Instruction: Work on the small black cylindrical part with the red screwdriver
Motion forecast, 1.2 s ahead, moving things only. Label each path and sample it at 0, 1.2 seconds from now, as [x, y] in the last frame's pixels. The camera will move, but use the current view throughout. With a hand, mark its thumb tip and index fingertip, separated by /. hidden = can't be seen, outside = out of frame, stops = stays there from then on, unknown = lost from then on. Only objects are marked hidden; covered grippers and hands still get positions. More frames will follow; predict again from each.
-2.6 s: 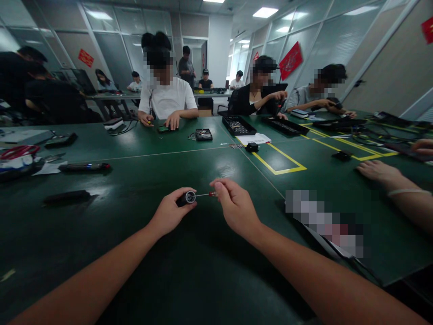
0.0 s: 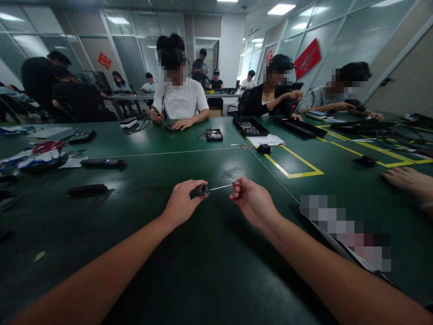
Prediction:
small black cylindrical part: [200, 190] [221, 208]
left hand: [205, 196]/[208, 186] [223, 217]/[220, 210]
right hand: [239, 174]/[237, 183] [248, 170]/[243, 175]

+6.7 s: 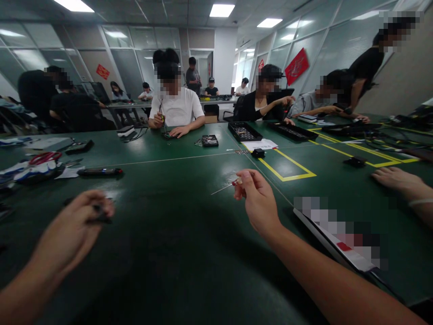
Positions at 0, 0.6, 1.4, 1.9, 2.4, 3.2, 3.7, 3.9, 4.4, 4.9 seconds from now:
red screwdriver: [232, 184] [241, 187] [222, 199] [220, 203] [218, 201] [217, 197] [225, 190] [223, 193] [218, 201] [218, 198]
small black cylindrical part: [100, 215] [206, 214] [205, 212] [203, 210] [202, 209] [198, 202] stops
left hand: [119, 207]/[123, 198] [218, 217]/[214, 210] [220, 215]/[214, 209] [218, 211]/[213, 208] [217, 209]/[212, 207] [205, 205]/[205, 198] [206, 206]/[205, 199] [208, 207]/[205, 200] [208, 207]/[208, 197] [207, 206]/[205, 200]
right hand: [242, 171]/[236, 176] [247, 170]/[242, 181] [226, 191]/[224, 193] [222, 201]/[220, 202] [226, 201]/[222, 197] [226, 195]/[221, 192] [235, 177]/[232, 183] [231, 181]/[227, 188] [225, 192]/[219, 196] [225, 193]/[220, 191]

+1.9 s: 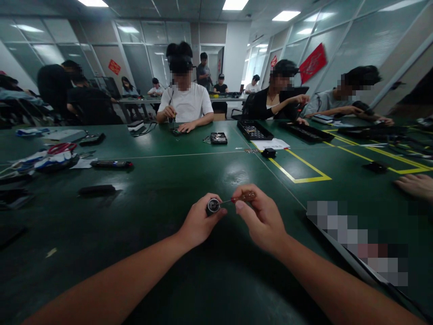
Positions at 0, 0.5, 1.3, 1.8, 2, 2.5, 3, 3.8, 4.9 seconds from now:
red screwdriver: [232, 200] [231, 199] [229, 195] [236, 188] [235, 190] [229, 198] [229, 195] [229, 197] [238, 187]
small black cylindrical part: [212, 207] [211, 206] [207, 198] [209, 199] [209, 199] [209, 200] [208, 199] [210, 199] [206, 195]
left hand: [228, 208]/[222, 205] [227, 207]/[221, 205] [215, 202]/[214, 195] [215, 203]/[214, 196] [216, 204]/[214, 197] [217, 204]/[217, 194] [216, 203]/[214, 197] [217, 205]/[218, 195] [213, 200]/[214, 192]
right hand: [235, 199]/[232, 200] [239, 199]/[235, 195] [239, 193]/[234, 190] [248, 175]/[243, 181] [244, 180]/[239, 186] [238, 190]/[231, 193] [237, 191]/[232, 189] [236, 192]/[231, 193] [249, 174]/[245, 180]

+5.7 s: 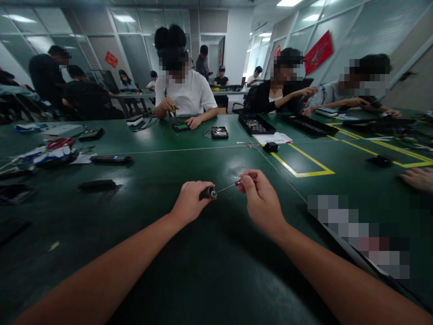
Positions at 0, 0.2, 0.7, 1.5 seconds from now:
red screwdriver: [236, 184] [235, 184] [239, 181] [248, 174]
small round metal insert: [213, 192] [218, 193] [230, 195] hidden
left hand: [213, 197]/[214, 188] [210, 196]/[213, 186] [211, 193]/[211, 185] [233, 203]/[229, 199]
right hand: [245, 175]/[239, 179] [244, 176]/[239, 179] [246, 173]/[242, 177] [257, 170]/[252, 168]

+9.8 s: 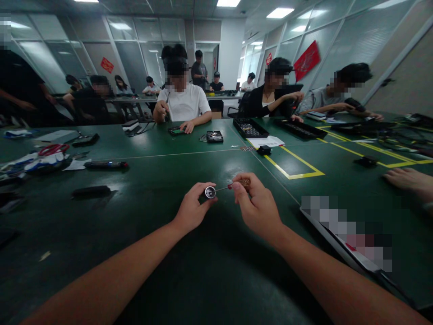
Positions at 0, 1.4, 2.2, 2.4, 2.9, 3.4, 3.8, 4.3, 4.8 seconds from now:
small black cylindrical part: [208, 194] [206, 194] [205, 193] [205, 194] [207, 195] [207, 195] [200, 188] [197, 191] [194, 195]
left hand: [215, 197]/[216, 186] [211, 197]/[214, 187] [210, 197]/[212, 186] [210, 198]/[213, 186] [211, 200]/[214, 188] [211, 200]/[214, 187] [205, 191]/[206, 180] [212, 205]/[213, 199] [200, 201]/[199, 200]
right hand: [234, 184]/[231, 184] [232, 182]/[227, 185] [244, 173]/[239, 178] [241, 175]/[236, 179] stops

